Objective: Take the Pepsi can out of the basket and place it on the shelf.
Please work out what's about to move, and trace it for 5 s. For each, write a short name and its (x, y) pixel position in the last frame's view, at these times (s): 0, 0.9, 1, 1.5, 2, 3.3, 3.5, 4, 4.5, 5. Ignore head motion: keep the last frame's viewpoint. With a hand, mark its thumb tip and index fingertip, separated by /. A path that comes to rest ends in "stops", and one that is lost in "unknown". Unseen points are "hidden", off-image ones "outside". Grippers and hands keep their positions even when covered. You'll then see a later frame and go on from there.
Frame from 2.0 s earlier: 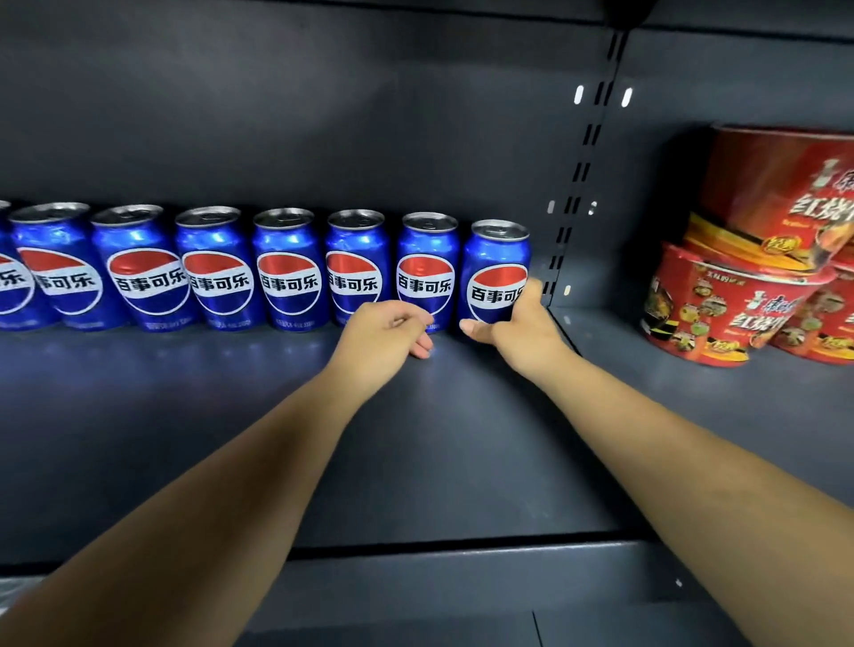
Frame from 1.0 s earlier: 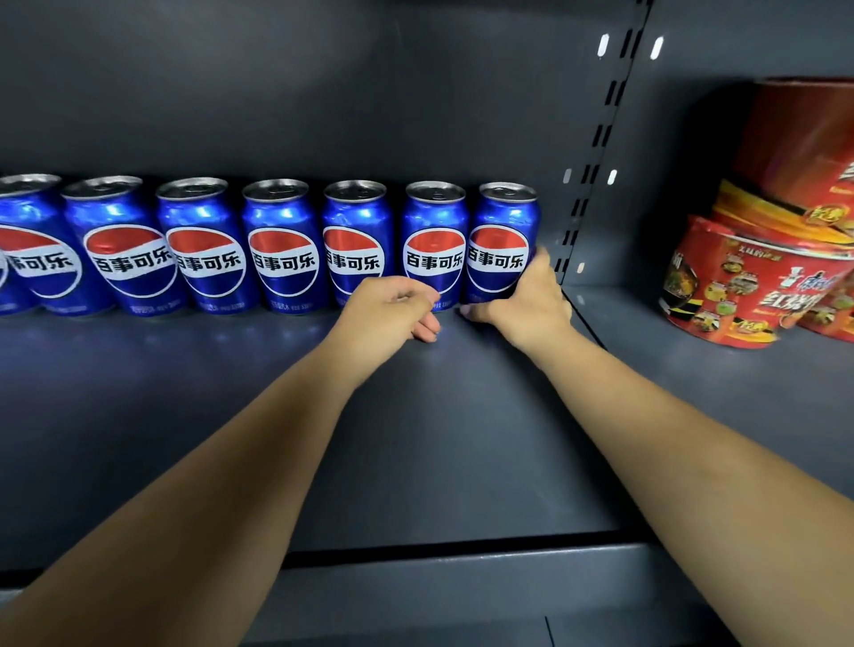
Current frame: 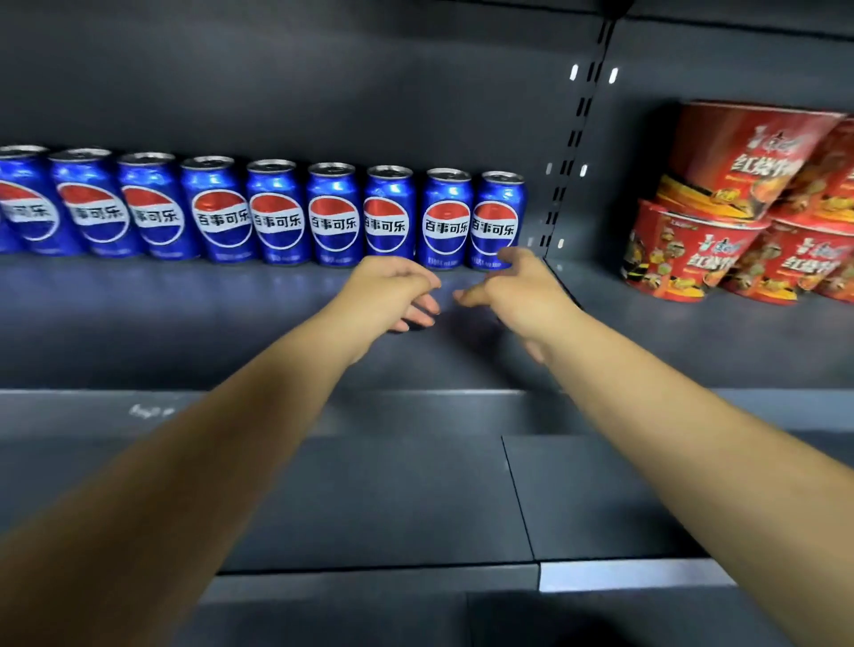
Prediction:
left hand: (425, 279)/(443, 285) outside outside outside outside outside outside outside outside outside
right hand: (452, 295)/(479, 252) outside outside outside outside outside outside outside outside outside

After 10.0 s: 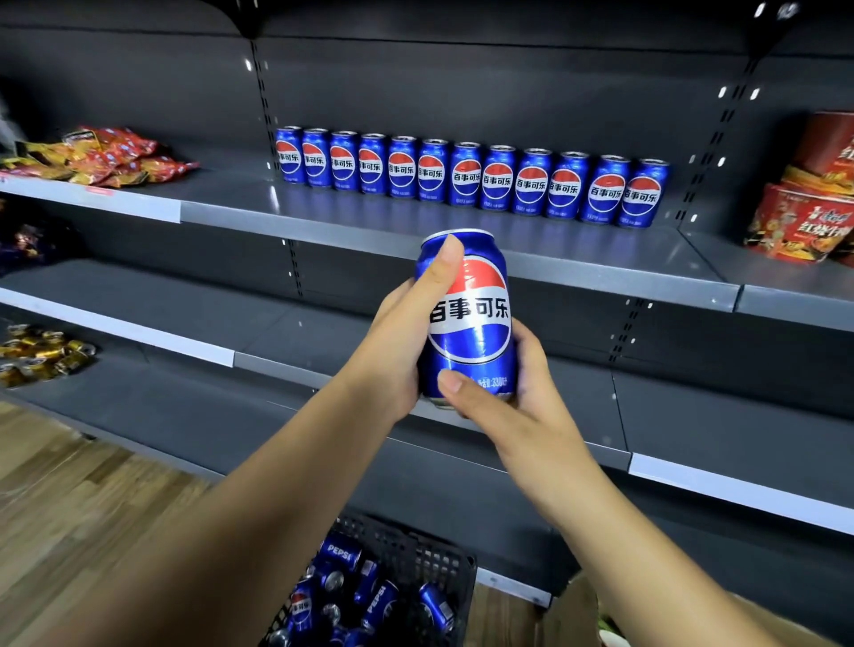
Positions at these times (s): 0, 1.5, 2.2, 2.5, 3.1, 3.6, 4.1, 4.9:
blue Pepsi can: (466, 317) (646, 207) (609, 206) (526, 206) (364, 210) (303, 184) (258, 165) (281, 161)
left hand: (466, 247)/(493, 285) (591, 215)/(602, 215) (566, 208)/(581, 204) (486, 214)/(497, 212) (339, 223)/(341, 213) (280, 201)/(280, 195) (226, 171)/(235, 173) (261, 178)/(263, 160)
right hand: (423, 389)/(465, 309) (612, 240)/(630, 222) (581, 237)/(602, 214) (496, 239)/(527, 214) (336, 249)/(376, 218) (282, 219)/(319, 188) (237, 188)/(275, 167) (271, 186)/(296, 165)

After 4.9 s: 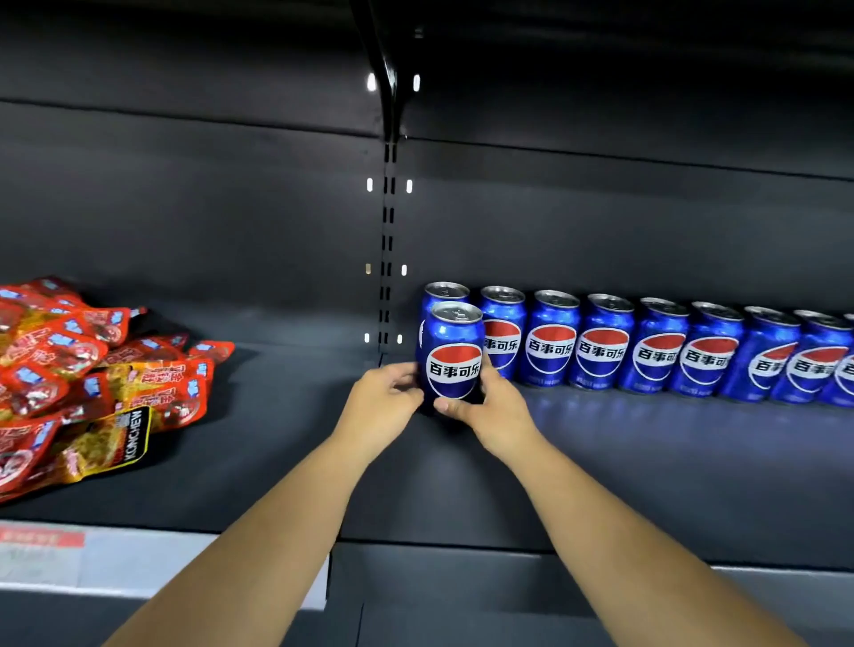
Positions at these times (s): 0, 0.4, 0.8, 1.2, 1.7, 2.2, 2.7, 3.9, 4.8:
left hand: (417, 393)/(439, 367) (410, 393)/(431, 366) (401, 396)/(414, 378) (455, 425)/(481, 413) outside outside outside outside outside
right hand: (434, 404)/(460, 351) (429, 396)/(478, 344) (431, 394)/(478, 354) (511, 438)/(523, 387) outside unknown

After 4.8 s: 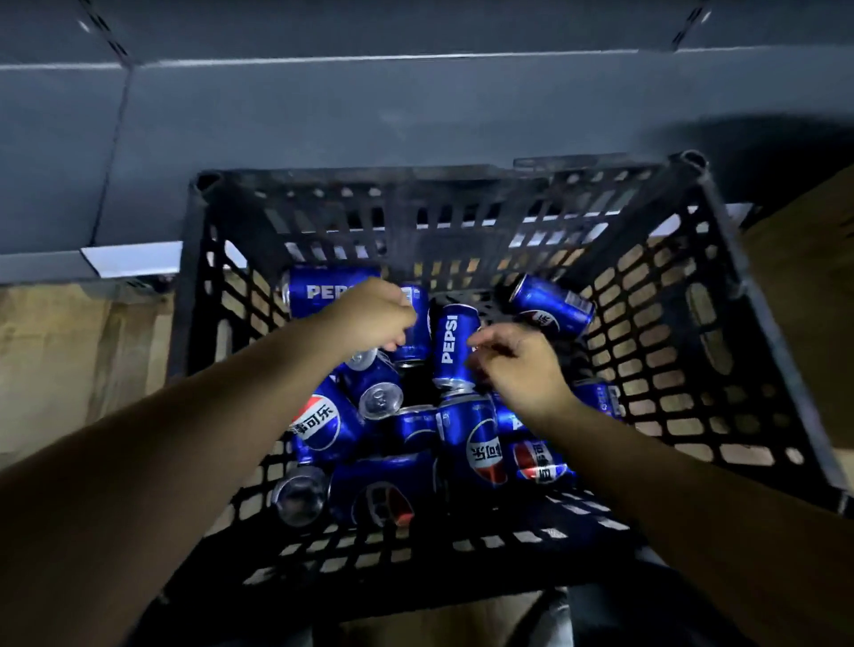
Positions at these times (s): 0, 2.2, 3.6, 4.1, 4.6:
blue Pepsi can: (455, 347) (470, 326) hidden hidden hidden
left hand: (407, 313)/(414, 323) (406, 352)/(414, 362) unknown
right hand: (481, 356)/(463, 349) (442, 344)/(449, 342) unknown

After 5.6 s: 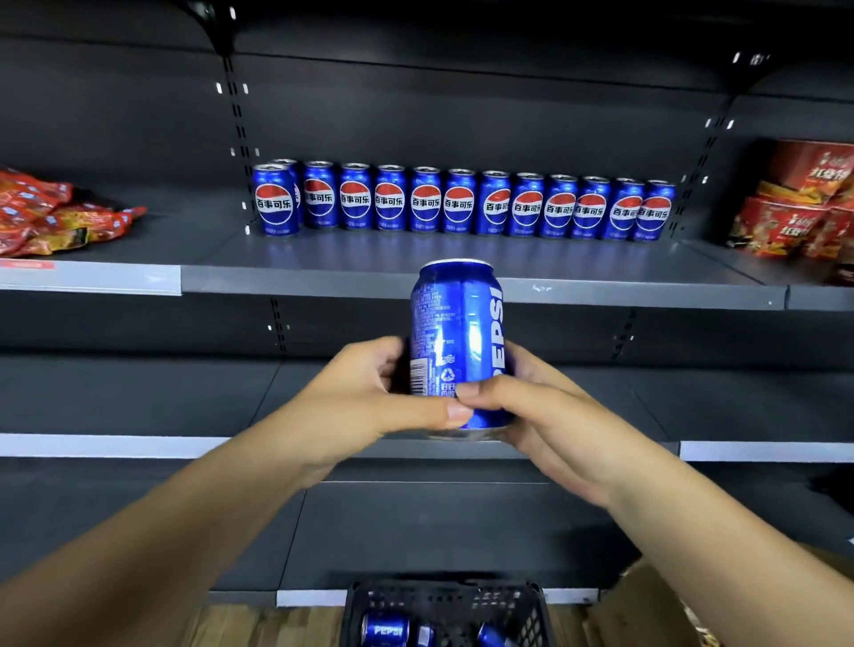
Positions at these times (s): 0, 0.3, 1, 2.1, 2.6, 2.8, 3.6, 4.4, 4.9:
blue Pepsi can: (458, 348) (463, 370) (479, 375) (528, 371) (382, 259) (334, 222) (315, 213) (320, 205) (320, 206)
left hand: (471, 434)/(470, 373) (496, 482)/(499, 359) (494, 483)/(494, 347) (550, 473)/(533, 378) (356, 317)/(357, 304) (305, 272)/(305, 271) (280, 224)/(257, 210) (282, 234)/(259, 225) (281, 233)/(264, 227)
right hand: (456, 404)/(429, 352) (451, 438)/(429, 371) (483, 399)/(434, 368) (527, 447)/(512, 368) (363, 293)/(382, 258) (313, 248)/(341, 218) (296, 236)/(322, 209) (301, 230)/(332, 219) (296, 230)/(349, 209)

